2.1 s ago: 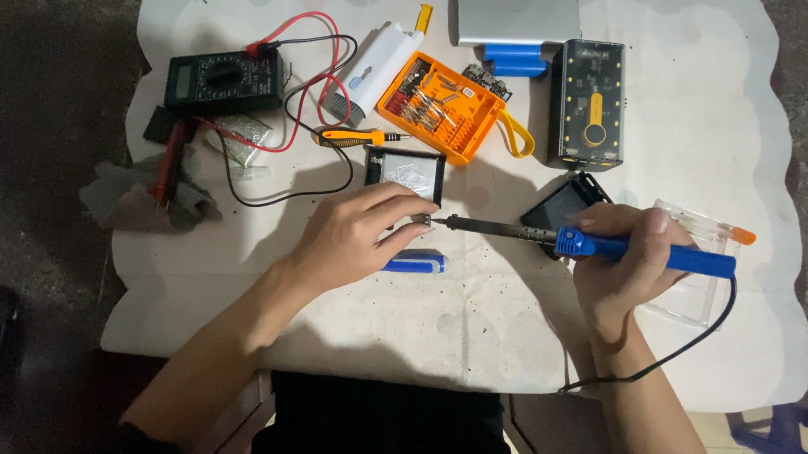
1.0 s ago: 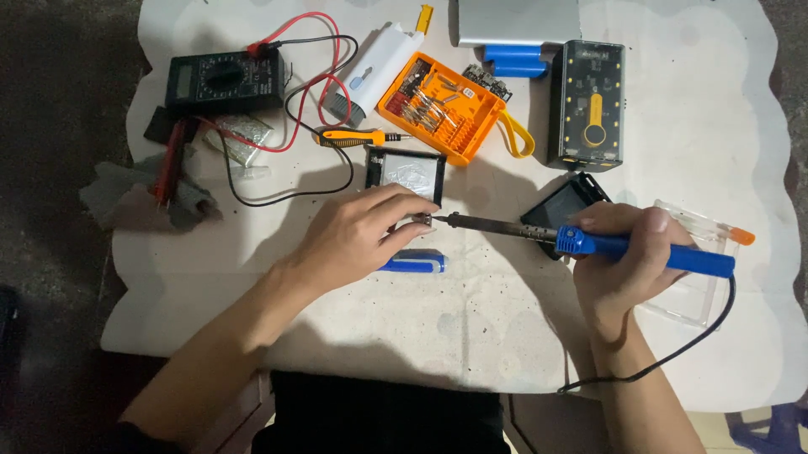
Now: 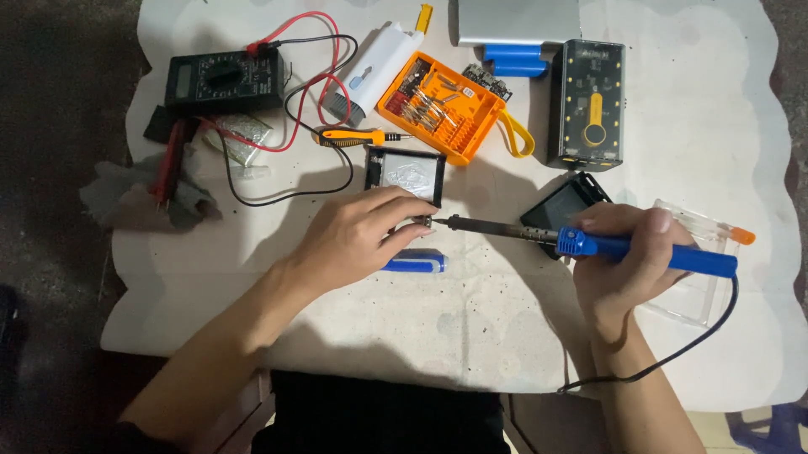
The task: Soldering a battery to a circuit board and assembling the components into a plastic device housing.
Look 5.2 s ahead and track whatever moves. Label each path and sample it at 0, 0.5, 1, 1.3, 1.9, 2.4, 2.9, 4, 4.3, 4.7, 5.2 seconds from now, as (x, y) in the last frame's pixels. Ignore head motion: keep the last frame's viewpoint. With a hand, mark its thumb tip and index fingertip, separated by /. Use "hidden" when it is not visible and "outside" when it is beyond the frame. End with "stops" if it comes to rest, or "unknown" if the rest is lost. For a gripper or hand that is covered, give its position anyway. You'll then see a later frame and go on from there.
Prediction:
blue soldering iron: (585, 243) (583, 243) (594, 237) (607, 227) (604, 223) (590, 224) (587, 223) (579, 222) stops
small narrow circuit board with USB ports: (422, 221) (421, 223) (419, 223) (405, 195) (402, 199) (408, 198) (412, 200) (418, 209) stops
left hand: (428, 229)/(430, 213) (433, 233)/(424, 217) (431, 236)/(416, 219) (414, 208)/(408, 180) (406, 203)/(415, 163) (403, 206)/(414, 156) (406, 211)/(419, 160) (415, 219)/(428, 168) stops
right hand: (657, 212)/(600, 234) (656, 211)/(603, 235) (667, 207)/(617, 236) (683, 195)/(625, 229) (673, 190)/(615, 223) (658, 192)/(602, 217) (652, 192)/(601, 216) (640, 188)/(586, 215) stops

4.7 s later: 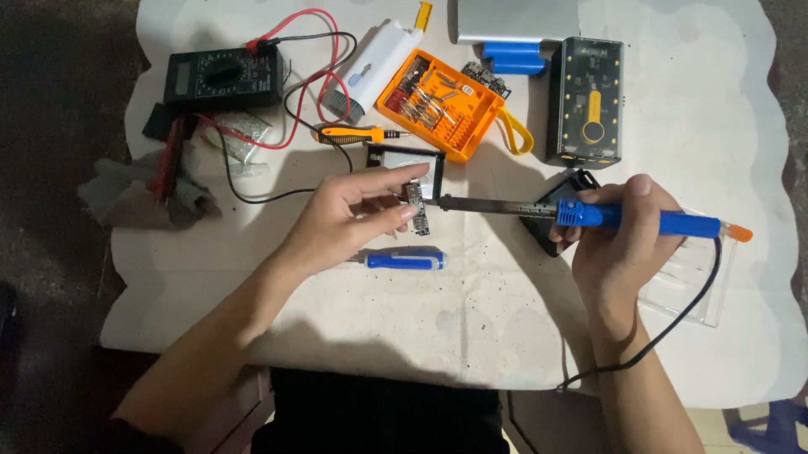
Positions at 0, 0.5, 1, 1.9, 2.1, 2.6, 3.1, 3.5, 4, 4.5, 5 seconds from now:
small narrow circuit board with USB ports: (417, 208) (416, 206) (411, 198) (401, 187) (403, 189) (400, 183) (396, 180) stops
left hand: (413, 213)/(425, 169) (413, 212)/(427, 168) (408, 204)/(420, 158) (394, 193)/(408, 142) (395, 196)/(407, 146) (391, 192)/(404, 151) (389, 184)/(403, 148) (391, 185)/(402, 149) (386, 183)/(397, 148) stops
right hand: (641, 180)/(588, 207) (638, 182)/(587, 208) (628, 183)/(585, 206) stops

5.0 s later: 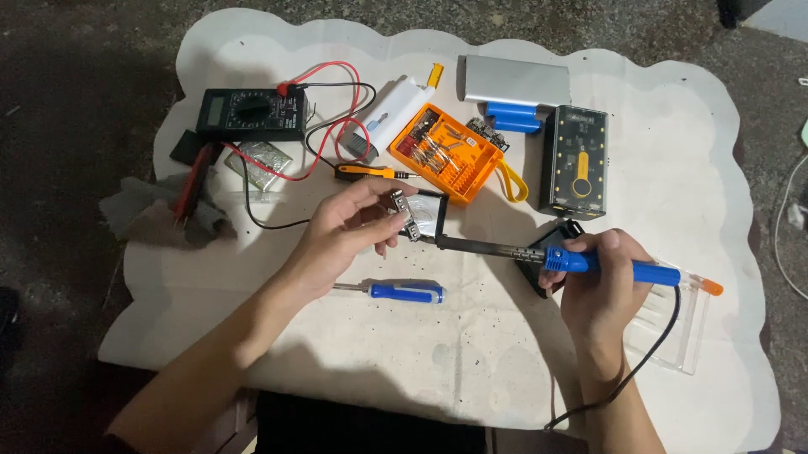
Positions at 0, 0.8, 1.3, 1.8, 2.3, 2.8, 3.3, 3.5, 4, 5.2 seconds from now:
small narrow circuit board with USB ports: (405, 216) (407, 220) (408, 221) (407, 222) (407, 220) (409, 220) (411, 225) (412, 229) stops
left hand: (401, 220)/(409, 193) (402, 223)/(408, 196) (404, 226)/(405, 203) (404, 225)/(407, 202) (402, 224)/(405, 202) (404, 222)/(414, 198) (404, 220)/(419, 193) (404, 227)/(420, 197) (411, 229)/(419, 209) (410, 228)/(420, 215)

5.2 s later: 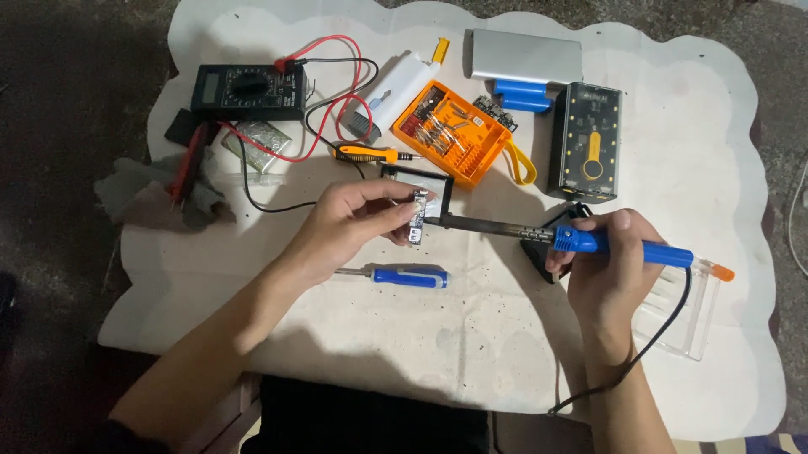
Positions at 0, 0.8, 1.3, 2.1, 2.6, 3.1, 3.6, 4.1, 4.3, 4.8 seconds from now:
blue soldering iron: (572, 240) (569, 239) (715, 224) (702, 229) (691, 226) stops
small narrow circuit board with USB ports: (418, 217) (419, 213) (403, 197) (395, 186) (409, 177) (450, 150) (508, 113) (491, 142) (468, 153) (471, 168)
white power bank housing with grey end: (390, 96) (390, 96) (390, 96) (390, 96) (390, 96) (390, 96) (402, 76) (369, 2) (347, 55) (387, 120)
left hand: (413, 211)/(423, 198) (412, 213)/(422, 192) (398, 188)/(410, 161) (385, 178)/(398, 149) (397, 177)/(402, 145) (426, 145)/(436, 117) (397, 117)/(372, 76) (362, 38)/(368, 64) (399, 118)/(383, 74) (453, 185)/(444, 129)
right hand: (616, 214)/(579, 230) (617, 214)/(589, 237) (661, 250)/(676, 238) (720, 285)/(682, 212) (551, 234)/(534, 191) (489, 167)/(456, 121) (557, 129)/(527, 102) (524, 153)/(476, 120) (492, 170)/(458, 122) (485, 178)/(467, 130)

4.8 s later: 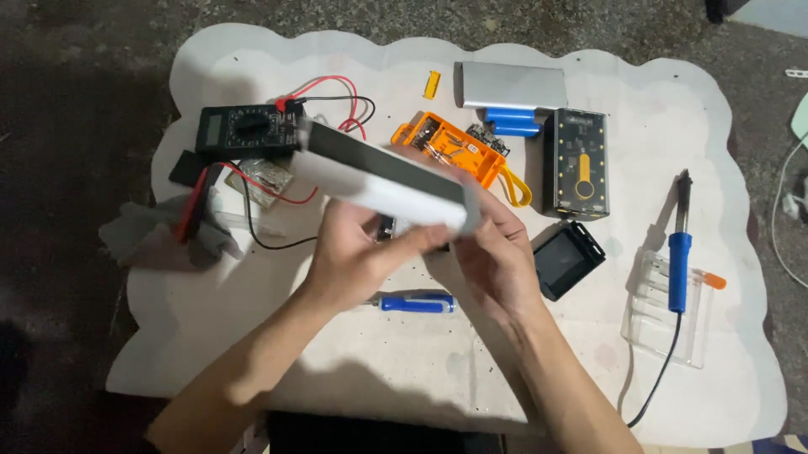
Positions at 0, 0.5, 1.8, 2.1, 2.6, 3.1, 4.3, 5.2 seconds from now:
small narrow circuit board with USB ports: (466, 210) (469, 222) (444, 207) (457, 214) hidden hidden (441, 222) (423, 220)
white power bank housing with grey end: (385, 179) (379, 164) (363, 169) (369, 175) (381, 174) (383, 175) (368, 156) (359, 159)
left hand: (452, 238)/(440, 182) (438, 212)/(431, 168) (417, 208)/(408, 156) (432, 225)/(414, 160) (433, 234)/(432, 168) (432, 246)/(431, 196) (406, 226)/(422, 179) (410, 208)/(411, 168)
right hand: (481, 220)/(459, 171) (468, 230)/(463, 181) (423, 242)/(492, 146) (429, 246)/(461, 175) (440, 255)/(454, 183) (425, 257)/(441, 179) (416, 257)/(440, 178) (404, 259)/(420, 190)

